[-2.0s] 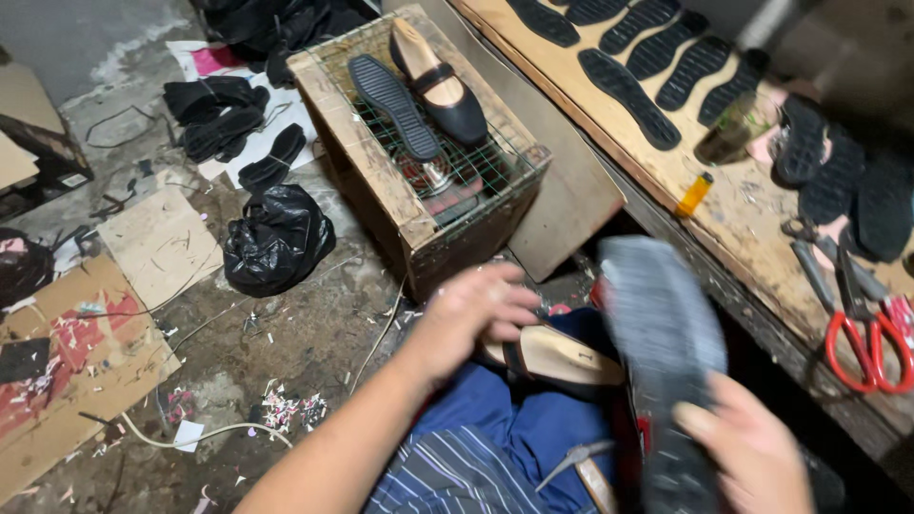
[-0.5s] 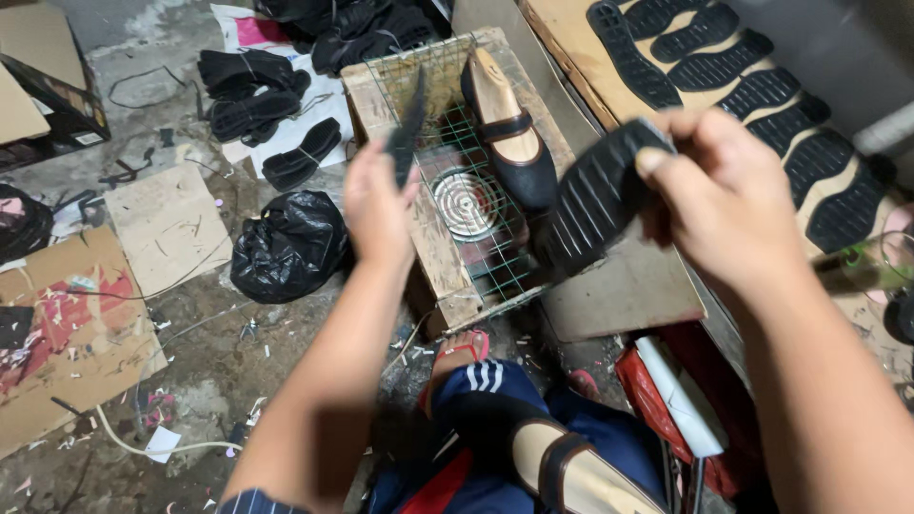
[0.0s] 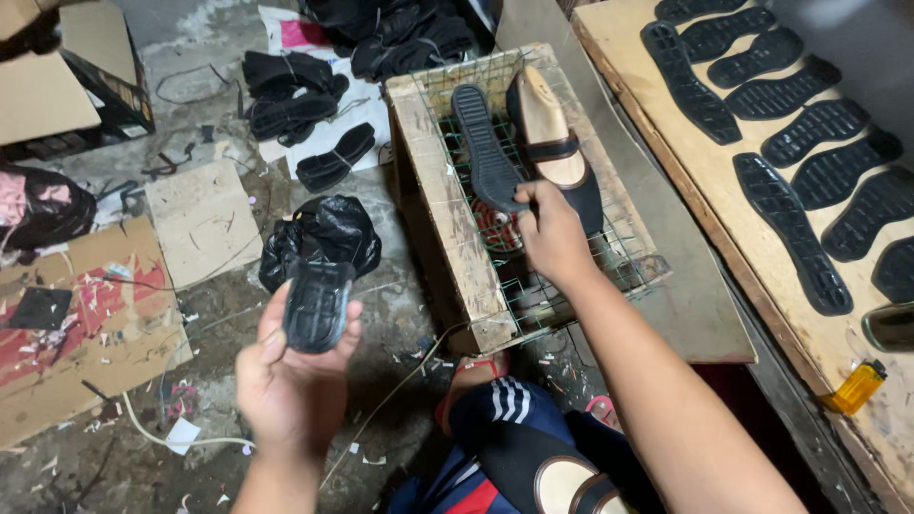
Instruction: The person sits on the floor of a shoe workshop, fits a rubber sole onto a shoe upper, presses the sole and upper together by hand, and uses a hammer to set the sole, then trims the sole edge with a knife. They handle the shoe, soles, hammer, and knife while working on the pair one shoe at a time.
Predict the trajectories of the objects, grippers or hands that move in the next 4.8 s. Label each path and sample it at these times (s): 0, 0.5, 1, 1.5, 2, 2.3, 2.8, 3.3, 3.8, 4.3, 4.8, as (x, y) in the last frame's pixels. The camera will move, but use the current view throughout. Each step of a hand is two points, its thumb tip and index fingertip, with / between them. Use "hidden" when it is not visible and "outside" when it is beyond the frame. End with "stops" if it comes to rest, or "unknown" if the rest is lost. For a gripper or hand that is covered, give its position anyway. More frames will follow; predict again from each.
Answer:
black ribbed rubber sole: (487, 150) (496, 181) stops
black ribbed rubber sole: (318, 303) (316, 330) (474, 293) (488, 299) stops
black strapped shoe on a last: (550, 474) (550, 474) (569, 494) (597, 502) (629, 449) (628, 444) (581, 196) (542, 148) (549, 174) stops
black strapped shoe on a last: (553, 148) (553, 148) (553, 148) (553, 148) (542, 151) (528, 151) (436, 355) (366, 420) (437, 434) (459, 456) outside
left hand: (274, 330)/(298, 280) (295, 383)/(334, 279) (478, 300)/(482, 275) (460, 310)/(434, 280) (566, 147)/(513, 126) (533, 113)/(494, 107) (396, 333)/(440, 331) (325, 412)/(379, 404) (416, 420)/(444, 407) (315, 380)/(397, 351) (430, 428)/(437, 384)
right hand: (526, 209)/(525, 191) (543, 268)/(536, 237) outside/(602, 465) outside/(644, 506) outside/(639, 482) outside/(630, 485) (587, 241)/(607, 203) (546, 193)/(572, 150) (537, 342)/(537, 282) (534, 484)/(527, 462) outside

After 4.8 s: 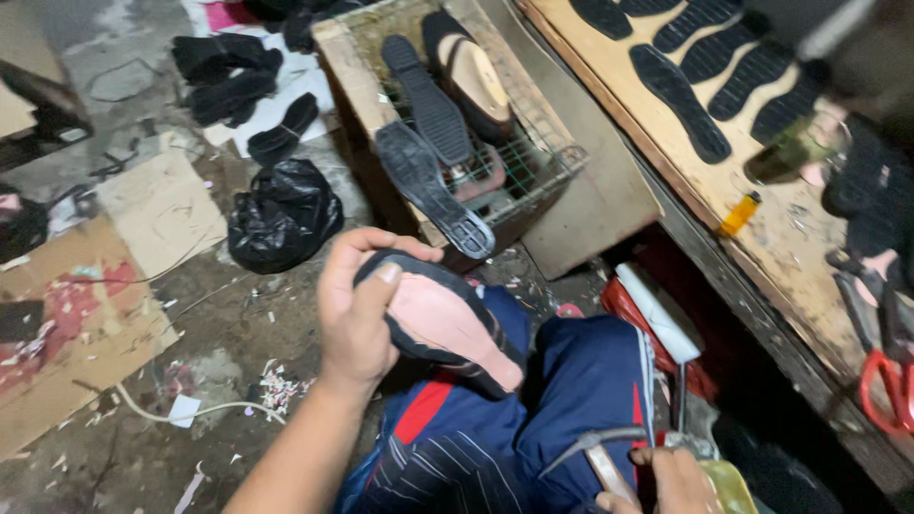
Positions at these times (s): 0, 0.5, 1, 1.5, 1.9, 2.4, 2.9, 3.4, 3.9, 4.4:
black ribbed rubber sole: (431, 187) (431, 187) (431, 187) (433, 183) (640, 374) (634, 388) (576, 394) (504, 354) (505, 343) (504, 340)
black strapped shoe on a last: (440, 321) (439, 310) (423, 285) (419, 279) (411, 271) (473, 295) (490, 308) (470, 282) stops
wooden-handled hammer: (608, 471) (767, 359) (820, 289) (821, 303) stops
left hand: (390, 268)/(391, 239) (391, 263)/(390, 232) (362, 265)/(382, 214) (372, 246)/(376, 210) (353, 205)/(365, 178) (444, 224)/(460, 188) (475, 283)/(496, 227) (510, 320)/(500, 235) (510, 306)/(507, 242) (508, 303)/(507, 245)
right hand: (599, 490)/(633, 449) (740, 392)/(781, 377) (803, 321)/(858, 316) (475, 226)/(478, 218) (717, 422)/(702, 373) (625, 419)/(651, 379) (604, 389)/(597, 352) (533, 348)/(522, 322) stops

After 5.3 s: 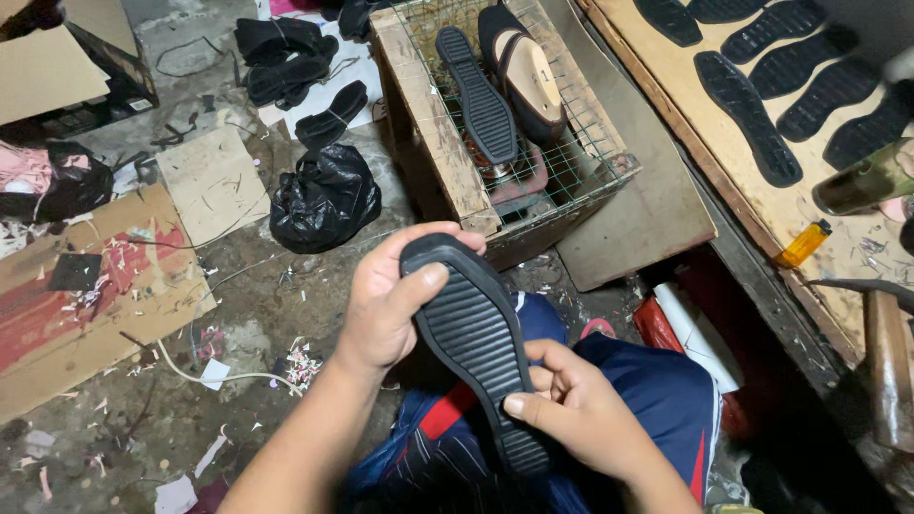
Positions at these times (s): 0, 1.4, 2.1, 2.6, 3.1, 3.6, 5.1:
black ribbed rubber sole: (478, 350) (460, 275) (512, 313) (611, 485) (596, 475) (598, 465) (561, 444)
black strapped shoe on a last: (460, 347) (453, 305) (496, 333) (590, 441) (583, 433) (583, 428) (558, 398)
left hand: (438, 269)/(453, 230) (404, 211)/(402, 211) (430, 286)/(410, 272) (494, 513)/(521, 426) outside/(536, 434) (545, 509)/(541, 440) (581, 369)/(585, 324)
right hand: (513, 405)/(502, 361) (514, 356)/(536, 296) (628, 395)/(672, 337) outside/(748, 481) (703, 469)/(717, 438) (688, 471)/(702, 437) (634, 462)/(657, 420)

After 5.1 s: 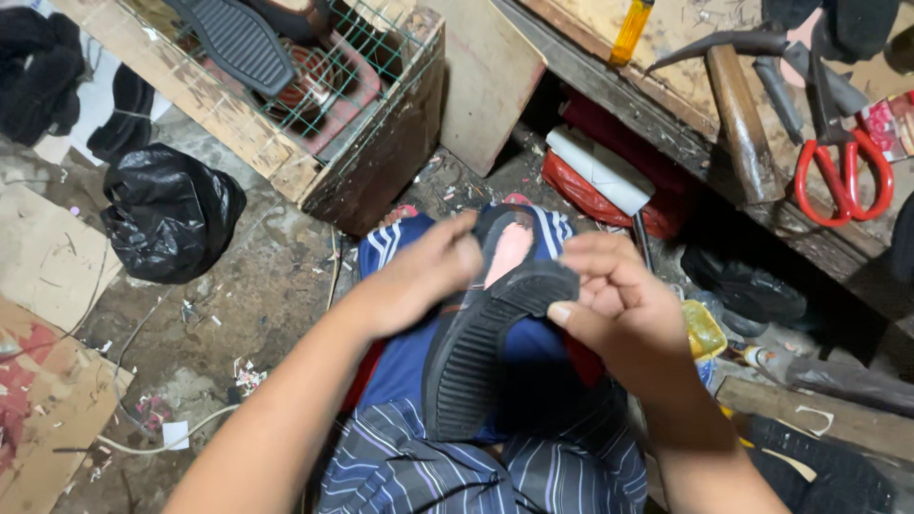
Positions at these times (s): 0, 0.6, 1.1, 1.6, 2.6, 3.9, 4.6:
black ribbed rubber sole: (486, 336) (476, 356) (476, 381) (477, 376) (474, 363) (468, 332) (432, 341)
black strapped shoe on a last: (474, 293) (447, 324) (447, 343) (448, 341) (450, 317) (440, 297) (418, 308)
left hand: (478, 256)/(473, 209) (456, 251)/(498, 231) (455, 282)/(498, 270) (454, 290)/(496, 279) (487, 365)/(482, 275) (459, 340)/(438, 261) (418, 347)/(409, 288)
right hand: (557, 316)/(561, 267) (530, 338)/(536, 284) (522, 365)/(526, 316) (520, 354)/(526, 312) (510, 358)/(518, 313) (474, 339)/(482, 303) (441, 351)/(445, 309)

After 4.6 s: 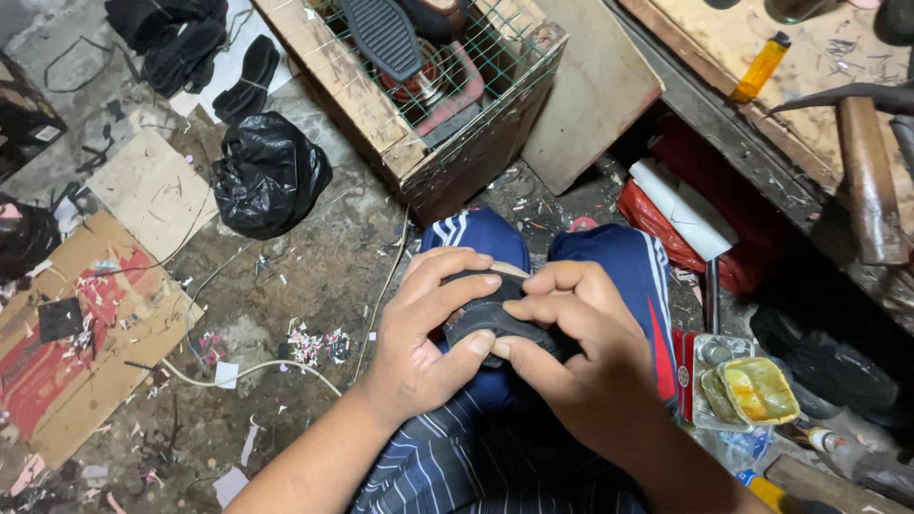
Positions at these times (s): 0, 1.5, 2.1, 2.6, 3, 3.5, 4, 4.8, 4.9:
black ribbed rubber sole: (500, 337) (518, 340) (523, 331) (520, 333) (516, 331) (528, 335) (523, 312) (556, 334) (556, 333)
black strapped shoe on a last: (493, 303) (511, 303) (525, 294) (521, 293) (519, 293) (516, 300) (514, 285) (552, 291) (552, 290)
left hand: (487, 339)/(489, 282) (469, 328)/(464, 281) (463, 308)/(456, 270) (464, 310)/(457, 272) (463, 311)/(456, 273) (473, 329)/(464, 275) (480, 308)/(462, 270) (536, 326)/(528, 279) (534, 324)/(524, 278)
right hand: (504, 349)/(518, 310) (514, 343)/(526, 330) (536, 337)/(549, 311) (535, 322)/(551, 318) (534, 317)/(556, 301) (507, 331)/(513, 308) (511, 312)/(523, 276) (574, 325)/(592, 302) (575, 324)/(592, 300)

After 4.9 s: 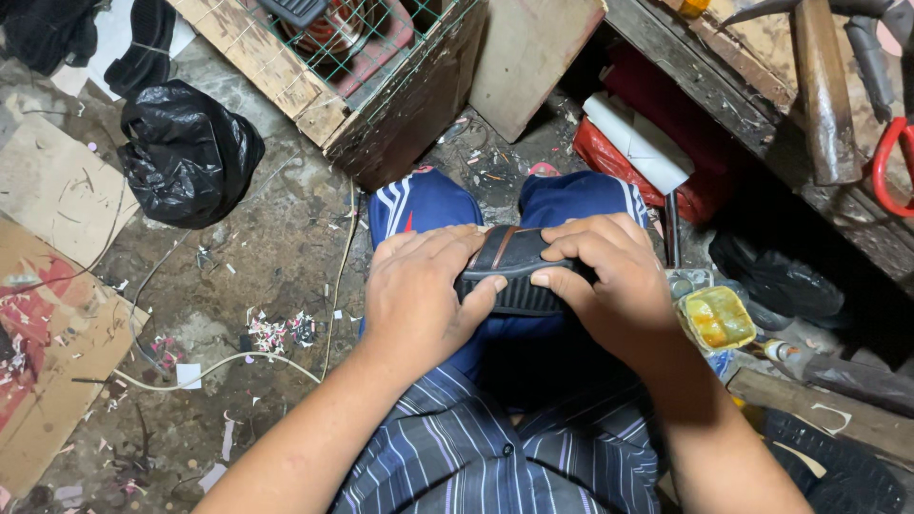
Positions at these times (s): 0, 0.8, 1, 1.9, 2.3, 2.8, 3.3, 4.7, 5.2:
black ribbed rubber sole: (520, 293) (523, 297) (523, 305) (533, 303) (534, 306) (538, 304) (536, 301) (531, 315) (541, 307)
black strapped shoe on a last: (511, 248) (516, 255) (519, 260) (526, 266) (527, 269) (528, 277) (530, 275) (527, 290) (535, 275)
left hand: (496, 286)/(480, 239) (505, 298)/(489, 229) (522, 300)/(509, 234) (517, 302)/(495, 246) (514, 308)/(493, 248) (551, 318)/(545, 247) (555, 309)/(546, 259) (551, 331)/(552, 280) (558, 323)/(550, 253)
right hand: (538, 281)/(553, 253) (539, 281)/(554, 261) (536, 290)/(558, 253) (557, 298)/(584, 260) (564, 296)/(585, 279) (573, 308)/(595, 277) (581, 309)/(596, 279) (579, 315)/(616, 285) (585, 309)/(622, 272)

